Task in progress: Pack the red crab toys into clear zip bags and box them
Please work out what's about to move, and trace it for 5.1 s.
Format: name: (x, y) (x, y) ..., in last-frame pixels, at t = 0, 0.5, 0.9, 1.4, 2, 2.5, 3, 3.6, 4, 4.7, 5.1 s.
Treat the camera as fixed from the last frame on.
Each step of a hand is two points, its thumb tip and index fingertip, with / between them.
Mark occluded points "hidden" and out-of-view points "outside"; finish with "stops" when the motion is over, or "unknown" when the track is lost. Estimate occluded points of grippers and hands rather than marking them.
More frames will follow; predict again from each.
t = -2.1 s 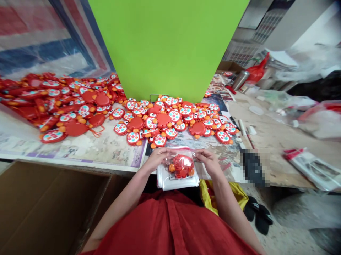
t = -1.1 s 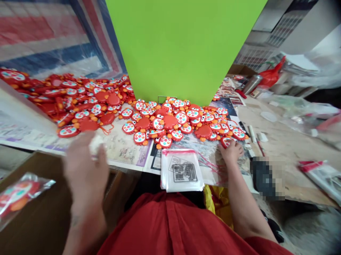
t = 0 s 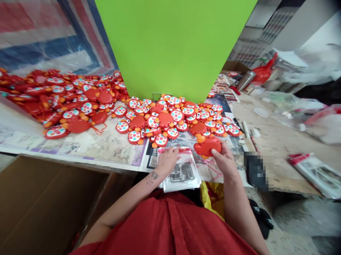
red crab toy: (208, 147) (200, 151) (184, 150) (183, 157) (181, 169) (182, 171) (182, 170) (182, 171) (186, 168) (107, 147) (55, 215)
clear zip bag: (180, 169) (181, 170) (182, 169) (182, 165) (180, 165) (181, 168) (182, 167) (182, 167) (185, 165) (109, 145) (55, 215)
left hand: (179, 157)/(176, 154) (182, 159)/(181, 154) (183, 161)/(181, 160) (183, 157)/(181, 157) (173, 152)/(171, 147) (177, 155)/(182, 152) (175, 154)/(178, 152) (178, 155)/(176, 156) (174, 154)/(176, 156) (91, 147)/(90, 138) (180, 189)/(181, 160)
right hand: (212, 150)/(214, 140) (203, 154)/(204, 143) (186, 147)/(182, 143) (192, 151)/(189, 147) (194, 150)/(191, 144) (179, 151)/(173, 142) (220, 151)/(218, 149) (196, 155)/(193, 155) (202, 155)/(200, 155) (204, 134)/(205, 129) (196, 135)/(204, 124)

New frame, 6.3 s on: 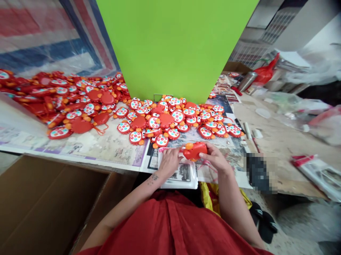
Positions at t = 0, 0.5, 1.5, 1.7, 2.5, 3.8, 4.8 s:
red crab toy: (195, 151) (181, 156) (182, 170) (180, 166) (182, 171) (179, 166) (182, 164)
left hand: (181, 157)/(181, 149) (181, 157)/(180, 158) (182, 154)/(181, 150) (174, 152)/(171, 145) (176, 155)/(180, 149) (175, 152)/(174, 150) (175, 151)/(172, 154)
right hand: (198, 154)/(196, 144) (180, 146)/(176, 150) (191, 149)/(191, 141) (195, 148)/(192, 141) (180, 148)/(174, 143) (193, 154)/(193, 152) (192, 151)/(195, 151)

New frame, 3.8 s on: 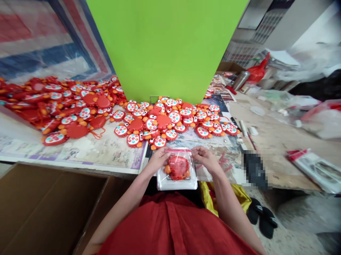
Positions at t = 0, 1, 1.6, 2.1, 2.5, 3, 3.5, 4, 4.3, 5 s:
red crab toy: (177, 166) (180, 165) (152, 151) hidden hidden hidden hidden hidden hidden hidden
clear zip bag: (177, 164) (179, 163) (151, 148) hidden hidden hidden hidden hidden hidden hidden
red crab toy: (230, 129) (230, 129) (230, 129) (223, 127) (214, 135) (216, 143) (227, 143) (191, 146) (181, 146) (180, 157)
red crab toy: (202, 132) (202, 132) (202, 132) (202, 132) (184, 141) stops
red crab toy: hidden hidden (214, 130) (214, 130) (200, 138) stops
left hand: (174, 153)/(172, 151) (173, 152)/(171, 155) (136, 140)/(133, 135) unknown
right hand: (192, 155)/(192, 152) (190, 151)/(193, 151) (207, 136)/(208, 134) (211, 123)/(215, 123) (202, 131)/(206, 130) (209, 146)/(213, 139) (225, 143)/(232, 138) (194, 150)/(198, 140) (184, 144)/(184, 138) (188, 151)/(184, 147)

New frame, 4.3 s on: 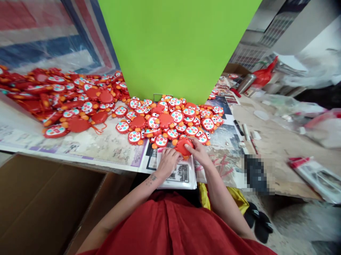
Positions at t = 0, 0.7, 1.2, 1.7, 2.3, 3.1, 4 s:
red crab toy: (184, 147) (182, 157) (179, 166) (181, 168) (179, 168) (179, 167) (178, 163)
left hand: (182, 158)/(181, 157) (182, 155)/(180, 156) (172, 149)/(167, 139) (175, 151)/(177, 151) (174, 152)/(180, 151) (175, 154)/(173, 153) (172, 151)/(173, 149)
right hand: (186, 145)/(186, 139) (190, 152)/(185, 147) (193, 148)/(191, 144) (184, 148)/(180, 143) (189, 145)/(186, 142) (195, 151)/(192, 151) (227, 145)/(228, 141)

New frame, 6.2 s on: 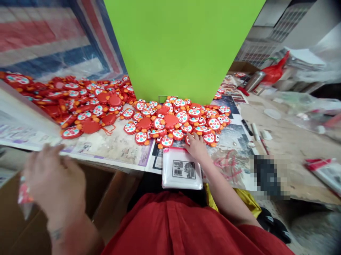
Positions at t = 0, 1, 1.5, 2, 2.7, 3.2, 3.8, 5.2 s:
red crab toy: (192, 140) (208, 140) (202, 148) (186, 148) (186, 157) (184, 165) (186, 167) (188, 164)
clear zip bag: (182, 169) (184, 168) (183, 169) (184, 167) (184, 166) (184, 162) (184, 165) (186, 163)
right hand: (185, 144)/(188, 133) (206, 141)/(209, 134) (205, 150)/(204, 140) (186, 141)/(182, 144) (195, 149)/(191, 144) (199, 147)/(197, 142) (182, 148)/(177, 140) (201, 153)/(200, 150)

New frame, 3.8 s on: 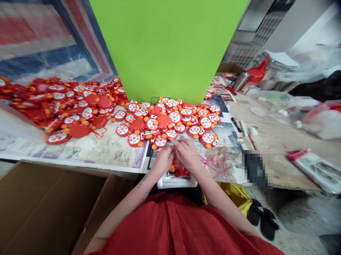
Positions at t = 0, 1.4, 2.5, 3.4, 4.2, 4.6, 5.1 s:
red crab toy: (180, 166) (181, 163) (8, 218) hidden hidden hidden hidden
clear zip bag: (178, 164) (180, 162) (8, 220) hidden hidden hidden hidden
red crab toy: (208, 138) (208, 138) (205, 139) (202, 140) (179, 144) (179, 143) (180, 156)
left hand: (174, 152)/(180, 149) (173, 152)/(174, 148) (96, 159)/(84, 147) (179, 154)/(177, 147) (181, 157)/(180, 155) (181, 157)/(180, 155) (180, 153)/(178, 154)
right hand: (176, 147)/(170, 140) (194, 151)/(193, 149) (198, 142)/(207, 134) (206, 140)/(208, 136) (181, 143)/(179, 138) (183, 142)/(183, 136) (184, 142)/(180, 143)

